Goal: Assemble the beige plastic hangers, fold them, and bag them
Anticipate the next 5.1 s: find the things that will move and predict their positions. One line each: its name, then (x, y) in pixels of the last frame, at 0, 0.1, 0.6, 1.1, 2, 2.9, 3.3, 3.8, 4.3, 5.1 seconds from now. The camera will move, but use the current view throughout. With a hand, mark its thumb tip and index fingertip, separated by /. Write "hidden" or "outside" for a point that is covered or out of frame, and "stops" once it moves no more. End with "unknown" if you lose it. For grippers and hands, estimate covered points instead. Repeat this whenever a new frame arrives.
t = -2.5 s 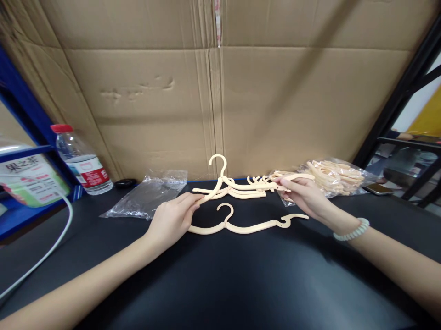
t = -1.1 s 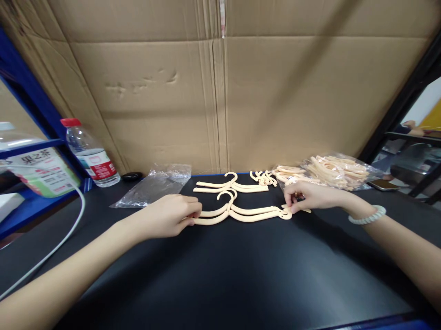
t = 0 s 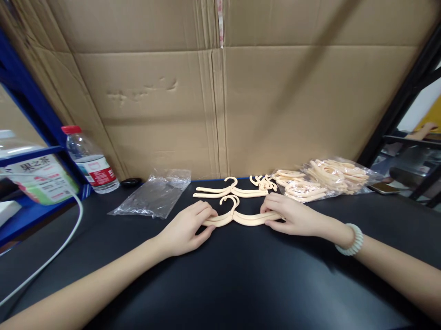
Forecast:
beige plastic hanger: (231, 192) (231, 192) (231, 192) (231, 192) (231, 192) (231, 192) (231, 192) (231, 192) (231, 192) (220, 190)
left hand: (213, 225)/(218, 223) (212, 226)/(218, 223) (212, 228)/(218, 218) (211, 227)/(217, 220) (212, 224)/(214, 224) (212, 223)/(212, 222) (196, 200)/(199, 195) (206, 206)/(210, 199) (208, 208)/(212, 199) (199, 198)/(205, 198)
right hand: (269, 220)/(266, 220) (270, 221)/(267, 221) (276, 223)/(264, 210) (296, 219)/(280, 209) (302, 210)/(304, 214) (270, 210)/(266, 210) (281, 191)/(275, 192) (281, 197)/(269, 194) (285, 201)/(264, 191) (283, 179)/(278, 168)

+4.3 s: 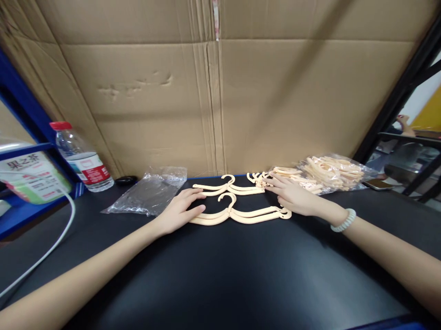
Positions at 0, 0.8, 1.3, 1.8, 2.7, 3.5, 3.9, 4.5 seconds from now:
beige plastic hanger: (228, 189) (216, 188) (216, 188) (220, 186) (224, 188) (220, 185) (224, 188) (225, 191)
beige hanger end piece: hidden (279, 171) (276, 174) (271, 170) (285, 172) (285, 174) (280, 181) (276, 183)
left hand: (204, 206)/(208, 197) (195, 195)/(201, 195) (195, 197)/(198, 198) (190, 199)/(200, 194) (196, 202)/(202, 200) stops
right hand: (281, 198)/(261, 188) (279, 176)/(275, 164) (280, 172)/(277, 172) (279, 178)/(279, 167) (270, 188)/(272, 184) (273, 185)/(275, 185) (270, 188)/(273, 193) (268, 192)/(274, 194)

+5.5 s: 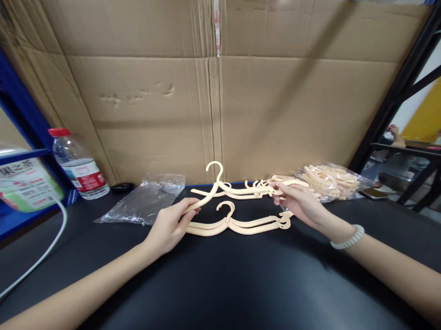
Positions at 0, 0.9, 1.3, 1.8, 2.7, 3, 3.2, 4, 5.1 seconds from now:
beige plastic hanger: (217, 183) (227, 238) (229, 230) (229, 230) (228, 223) stops
beige hanger end piece: (285, 185) (289, 217) (293, 224) (290, 225) hidden hidden hidden (290, 223) (290, 223)
left hand: (195, 211)/(201, 205) (184, 230)/(183, 240) (186, 231)/(184, 242) (188, 233)/(185, 240) (230, 262)/(231, 221) (232, 260)/(231, 219) (229, 256)/(234, 220) (230, 287)/(250, 273) (210, 225)/(220, 216)
right hand: (279, 183)/(272, 188) (290, 214)/(290, 213) (293, 225)/(295, 220) (290, 220)/(291, 217) (251, 230)/(249, 206) (251, 229)/(249, 206) (252, 230)/(243, 206) (252, 269)/(251, 271) (264, 217)/(260, 224)

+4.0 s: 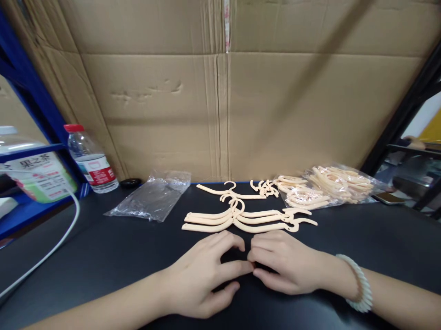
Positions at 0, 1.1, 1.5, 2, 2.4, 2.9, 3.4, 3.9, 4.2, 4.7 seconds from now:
beige plastic hanger: (229, 192) (229, 192) (229, 192) (229, 192) (229, 192) (228, 192) (226, 178) (225, 200) (221, 200) (220, 201)
beige hanger end piece: hidden hidden hidden hidden hidden (289, 179) (291, 175) (280, 177) (286, 179) (285, 188)
left hand: (234, 286)/(255, 274) (215, 223)/(225, 214) (203, 200)/(207, 188) (206, 200)/(210, 190) (206, 202)/(210, 191) (217, 193)/(220, 192) (214, 188)/(213, 187) (217, 213)/(218, 207) stops
right hand: (256, 270)/(255, 271) (270, 218)/(266, 224) (277, 195)/(268, 197) (281, 197)/(261, 200) (274, 195)/(260, 193) (292, 179)/(285, 173) (301, 171)/(293, 172) (285, 189)/(286, 174) (278, 197)/(285, 195) (277, 204)/(277, 204)

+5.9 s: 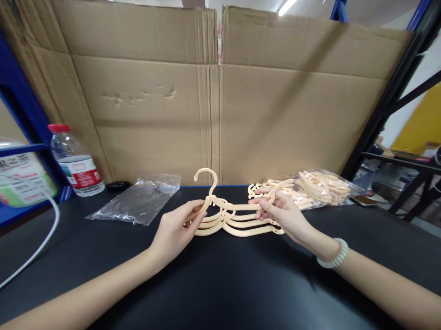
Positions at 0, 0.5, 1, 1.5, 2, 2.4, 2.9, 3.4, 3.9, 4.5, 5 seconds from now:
beige plastic hanger: (223, 212) (223, 212) (223, 212) (223, 212) (224, 207) (225, 204) (227, 205) (226, 205) (227, 206) (226, 203) (225, 201)
beige plastic hanger: (223, 218) (223, 218) (223, 218) (223, 218) (224, 213) (227, 210) (227, 210) (226, 210) (227, 210) (227, 208) (225, 207)
beige plastic hanger: (223, 225) (223, 225) (223, 225) (223, 225) (224, 217) (227, 216) (228, 215) (226, 214) (227, 215) (227, 212) (224, 212)
beige plastic hanger: (209, 198) (206, 200) (220, 232) (221, 231) (223, 223) (225, 222) (226, 222) (225, 220) stops
beige hanger end piece: (274, 192) (277, 204) (285, 231) (282, 232) (291, 220) (292, 218) hidden hidden hidden hidden hidden
left hand: (204, 213)/(205, 205) (194, 209)/(192, 210) (207, 241)/(205, 244) (224, 260)/(226, 221) (231, 252)/(224, 218) (232, 251)/(227, 216) (214, 230)/(215, 209) stops
right hand: (259, 201)/(258, 197) (280, 207)/(275, 201) (291, 228)/(291, 230) (267, 210)/(262, 195) (247, 231)/(246, 208) (250, 229)/(248, 207) (258, 232)/(256, 203) (259, 231)/(257, 215) (265, 227)/(262, 223) (266, 219)/(256, 211) (262, 210)/(251, 204)

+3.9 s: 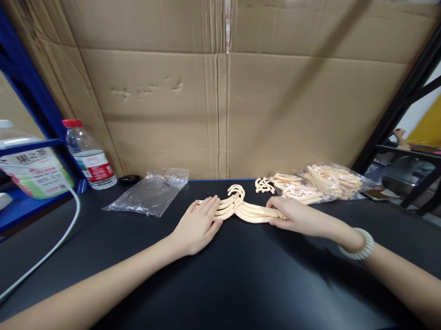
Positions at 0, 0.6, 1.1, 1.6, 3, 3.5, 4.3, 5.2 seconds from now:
beige plastic hanger: (235, 212) (236, 209) (233, 210) (233, 210) (233, 210) (233, 210) (234, 212) (257, 200)
beige hanger end piece: hidden hidden hidden hidden (269, 183) (264, 179) (173, 204) (176, 209)
left hand: (222, 219)/(221, 201) (222, 219)/(221, 200) (221, 219)/(220, 200) (235, 252)/(248, 250) (232, 250)/(244, 252) (241, 247)/(248, 235) (199, 209)/(196, 212) (198, 216)/(195, 218)
right hand: (273, 219)/(270, 215) (274, 211)/(264, 204) (270, 203)/(259, 197) (274, 196)/(270, 197) (272, 191)/(271, 194) (273, 176)/(272, 176) (256, 224)/(252, 219) (269, 206)/(263, 205)

